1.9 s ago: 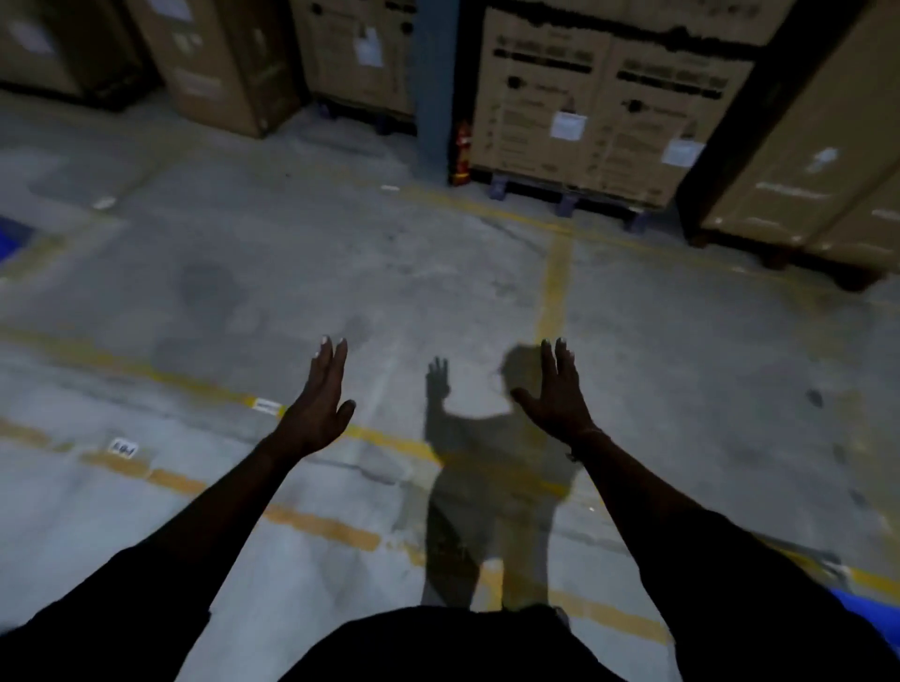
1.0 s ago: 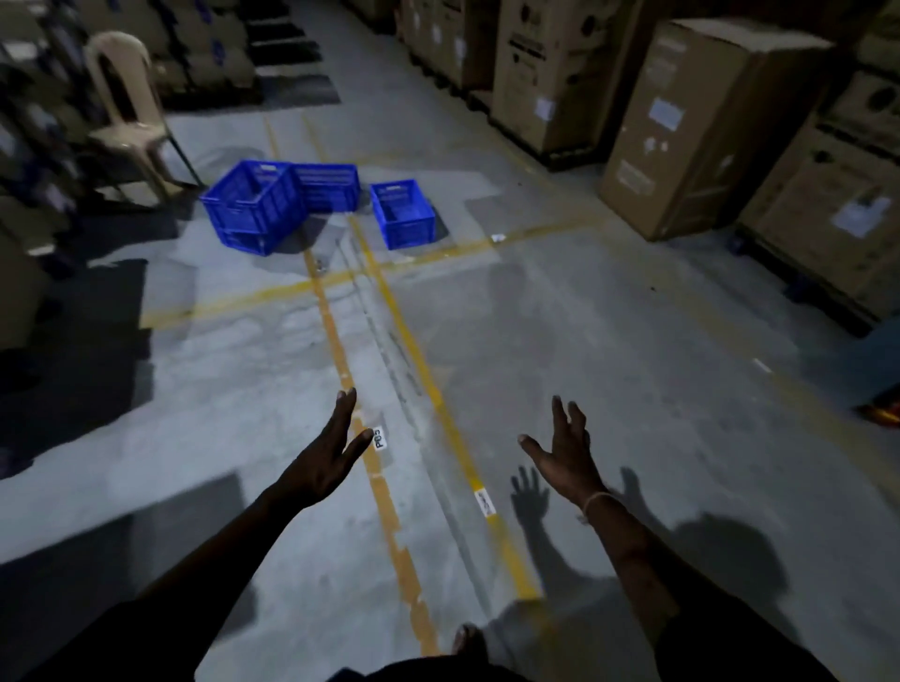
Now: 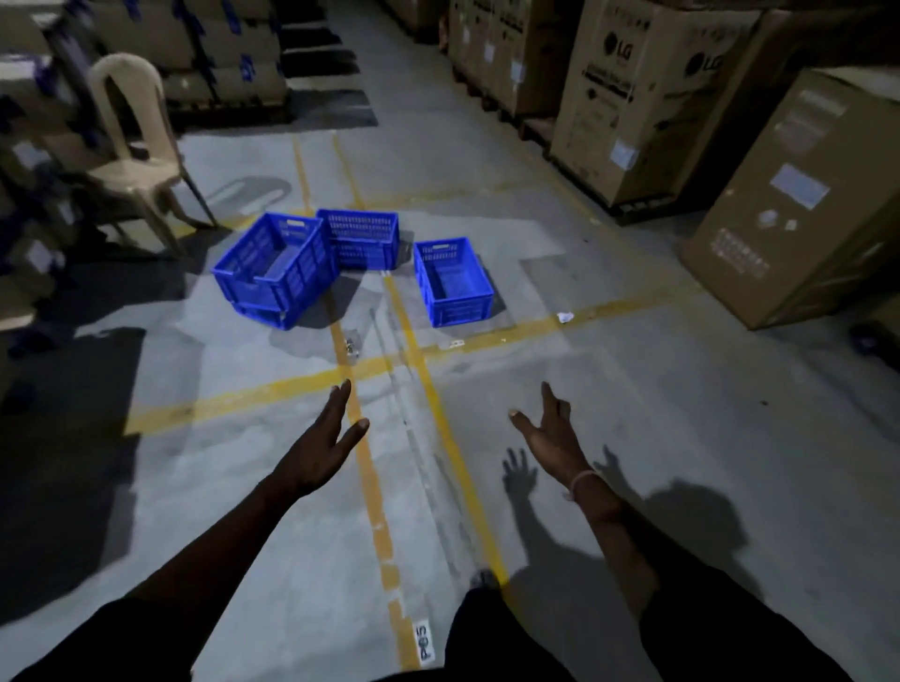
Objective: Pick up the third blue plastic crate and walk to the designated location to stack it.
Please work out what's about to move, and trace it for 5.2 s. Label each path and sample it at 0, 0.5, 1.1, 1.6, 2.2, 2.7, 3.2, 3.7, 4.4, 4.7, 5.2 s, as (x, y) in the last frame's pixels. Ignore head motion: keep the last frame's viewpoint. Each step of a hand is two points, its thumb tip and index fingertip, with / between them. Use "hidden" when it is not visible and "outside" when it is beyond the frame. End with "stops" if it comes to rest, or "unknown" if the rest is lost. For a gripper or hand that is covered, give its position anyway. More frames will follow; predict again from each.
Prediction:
blue plastic crate with lattice bottom: (453, 281) (453, 281) (453, 281) (453, 281) (453, 281) (453, 281) (453, 280) (453, 269) (469, 225) (462, 222) (446, 259)
left hand: (366, 425)/(347, 381) (388, 249)/(376, 227) (375, 168)/(370, 160) (396, 149)/(398, 144) (429, 178)/(435, 172) (436, 217)/(444, 214) (444, 244)/(450, 238) (449, 227)/(460, 224) (480, 178)/(497, 174) (488, 170)/(506, 171) (503, 202)/(521, 200)
right hand: (514, 414)/(547, 385) (483, 256)/(509, 246) (442, 187)/(464, 188) (442, 176)/(464, 182) (456, 199)/(473, 226) (461, 247)/(471, 270) (464, 288)/(476, 298) (460, 286)/(476, 292) (463, 232)/(479, 246) (441, 234)/(455, 245) (377, 267)/(387, 276)

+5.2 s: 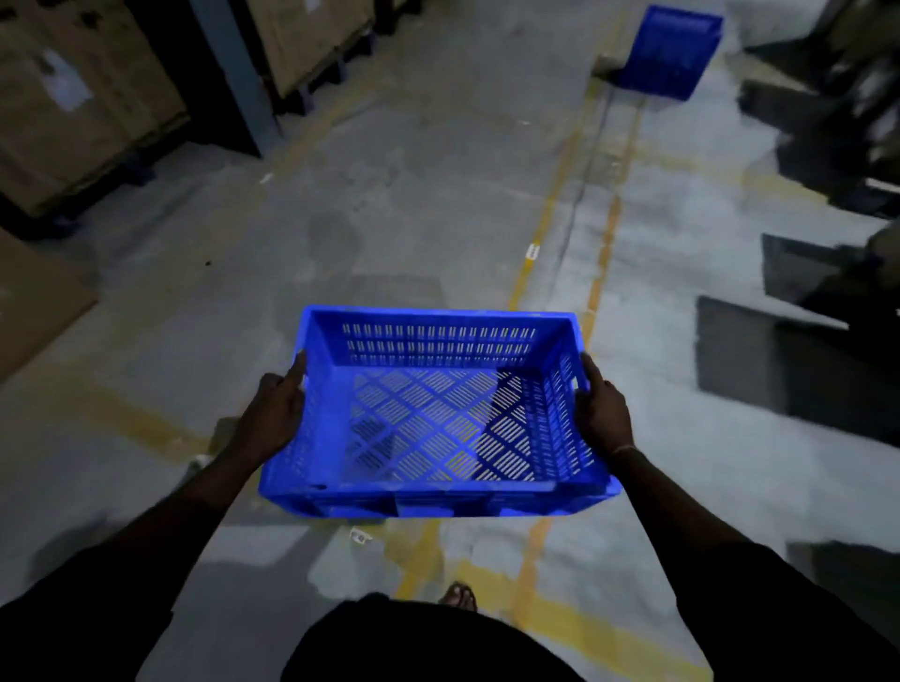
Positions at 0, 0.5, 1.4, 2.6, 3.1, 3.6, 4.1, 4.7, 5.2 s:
blue plastic crate with lattice bottom: (440, 413) (526, 295) (651, 118) (687, 0) outside outside outside outside outside
left hand: (302, 387)/(296, 348) (413, 256)/(416, 225) (572, 77)/(580, 54) outside outside outside outside outside outside
right hand: (584, 393)/(589, 353) (647, 301)/(659, 271) (751, 117)/(764, 100) outside outside outside outside outside outside

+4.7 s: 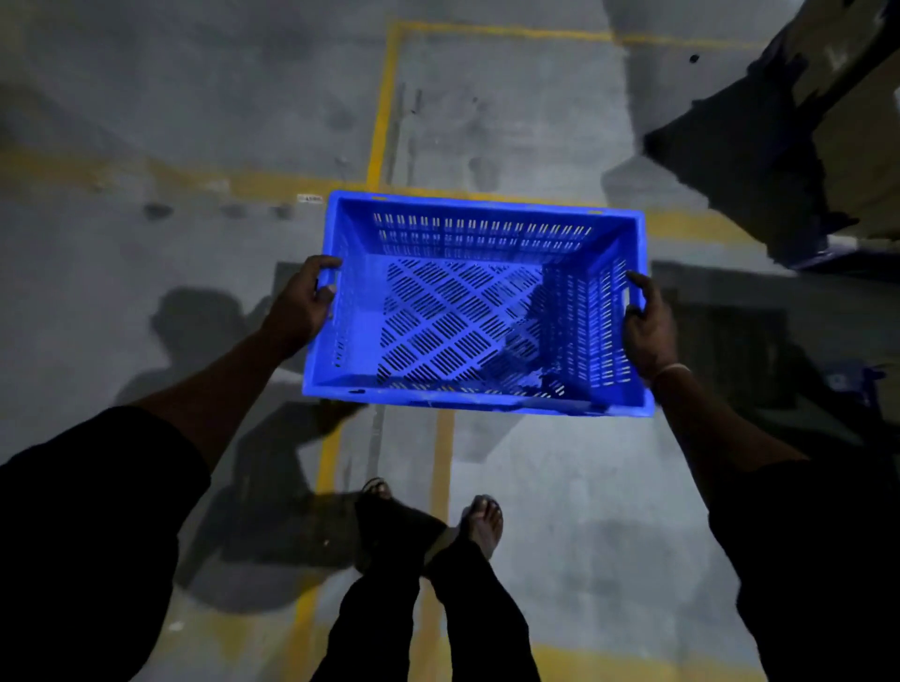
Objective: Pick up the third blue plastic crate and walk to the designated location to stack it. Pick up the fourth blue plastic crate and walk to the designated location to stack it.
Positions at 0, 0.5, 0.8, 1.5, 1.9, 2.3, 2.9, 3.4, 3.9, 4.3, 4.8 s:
blue plastic crate with lattice bottom: (481, 305) (481, 283) (486, 273) (490, 265) (489, 269) (488, 268) (487, 268) (486, 270) (493, 278) stops
left hand: (327, 287)/(341, 266) (358, 266)/(368, 249) (366, 250)/(372, 234) (371, 246)/(372, 223) (366, 254)/(364, 229) (364, 255)/(363, 224) (381, 263)/(368, 225) (399, 292)/(368, 248) (363, 367)/(322, 295) (100, 649)/outside unknown
right hand: (637, 315)/(630, 277) (610, 295)/(605, 264) (610, 282)/(615, 244) (613, 276)/(623, 241) (611, 281)/(621, 245) (604, 289)/(622, 248) (600, 300)/(624, 255) (584, 306)/(621, 275) (521, 311)/(562, 258) (343, 427)/(379, 318) outside

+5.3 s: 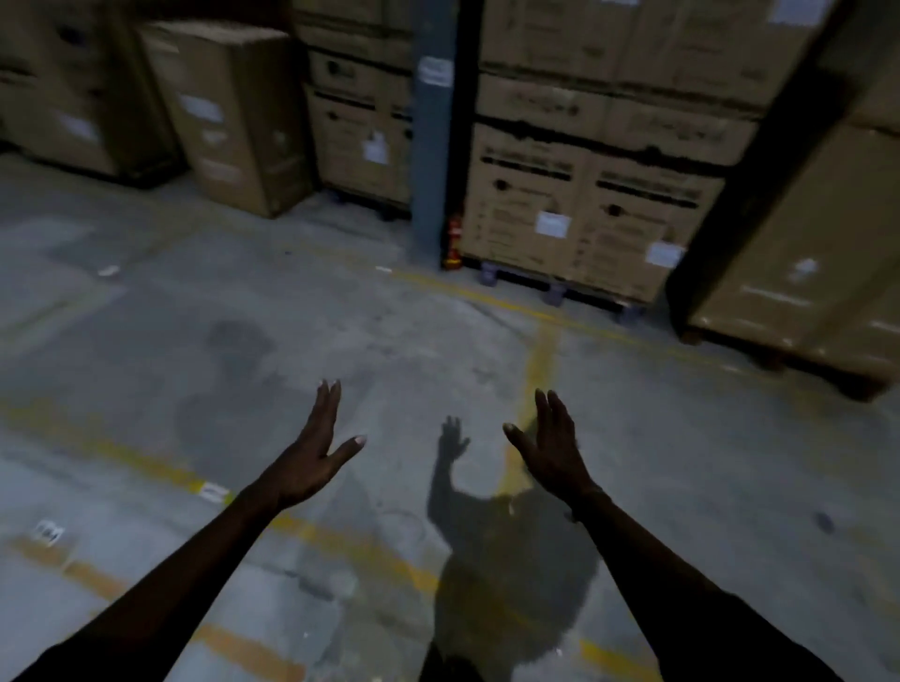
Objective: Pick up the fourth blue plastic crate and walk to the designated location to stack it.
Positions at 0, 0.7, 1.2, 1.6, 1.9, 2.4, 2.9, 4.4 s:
left hand: (367, 439)/(342, 379) (64, 413)/outside outside outside outside outside outside outside
right hand: (511, 429)/(543, 393) (216, 334)/(237, 300) (30, 281)/(68, 258) outside outside outside outside outside

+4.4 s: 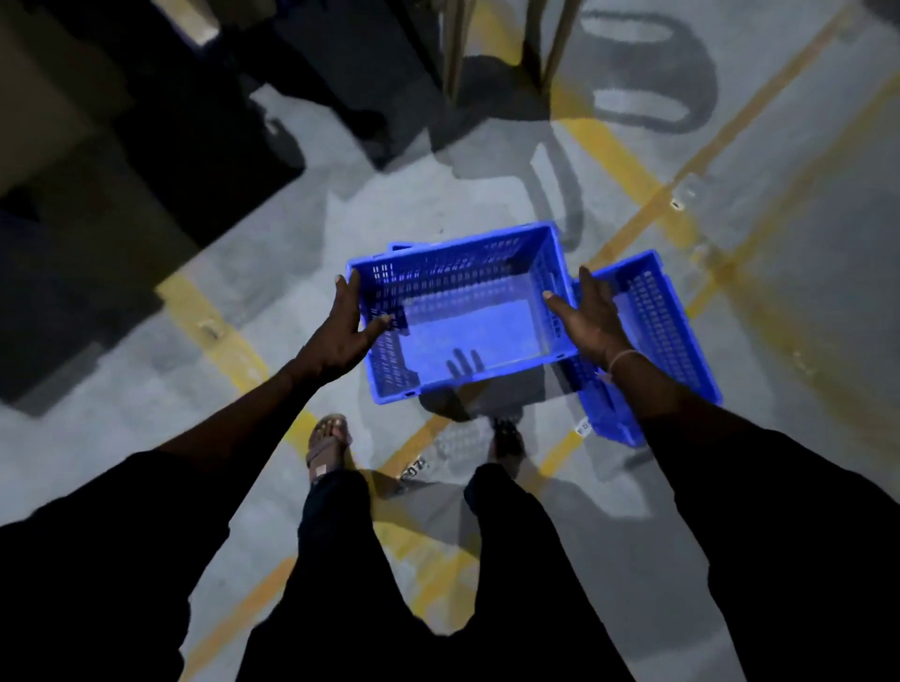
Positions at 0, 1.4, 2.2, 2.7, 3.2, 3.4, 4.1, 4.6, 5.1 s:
blue plastic crate with solid bottom: (464, 312) (448, 324) (375, 404) (272, 623) outside outside outside outside outside
left hand: (391, 317)/(357, 270) (367, 344)/(319, 301) (243, 555)/(122, 525) outside outside outside unknown
right hand: (547, 295)/(582, 270) (546, 305)/(556, 264) (535, 316)/(514, 255) (363, 462)/(286, 422) outside outside outside unknown

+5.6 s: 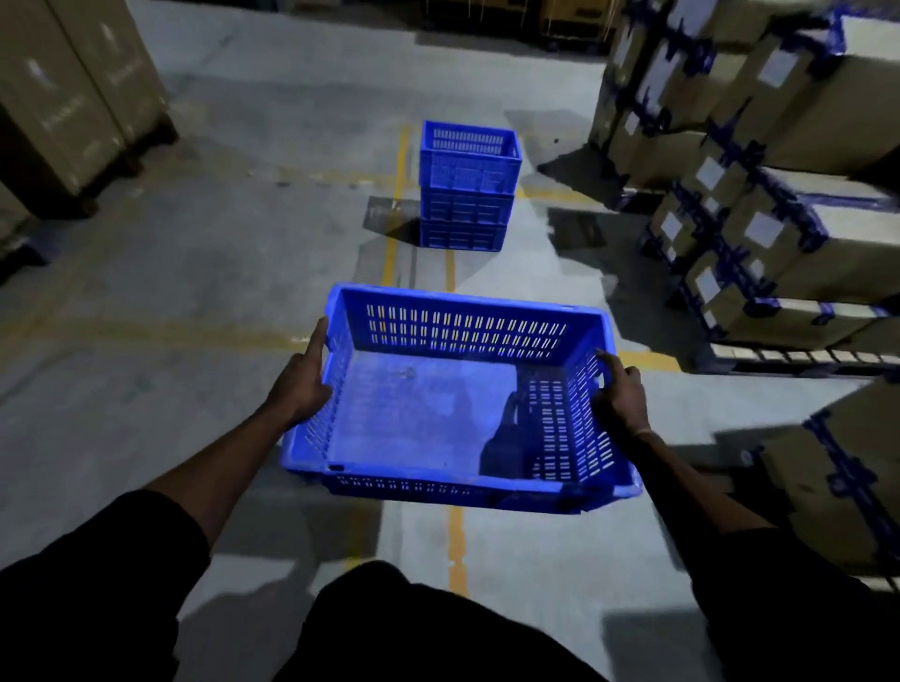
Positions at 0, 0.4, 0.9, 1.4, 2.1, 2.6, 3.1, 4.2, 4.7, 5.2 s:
blue plastic crate with solid bottom: (464, 401) (444, 269) (449, 176) (472, 118) (477, 90) (476, 97) stops
left hand: (325, 384)/(323, 313) (344, 260)/(344, 205) (370, 165)/(375, 120) (404, 115)/(405, 76) (421, 94)/(423, 63) (428, 101)/(427, 74) (431, 101)/(427, 79) (430, 105)/(426, 79) (430, 107)/(429, 87) (437, 104)/(434, 81)
right hand: (599, 389)/(598, 353) (546, 260)/(547, 238) (532, 174)/(534, 159) (539, 116)/(538, 103) (529, 90)/(530, 82) (524, 100)/(523, 92) (521, 105)/(522, 97) (517, 109)/(526, 92) (519, 117)/(526, 95) (506, 105)/(520, 94)

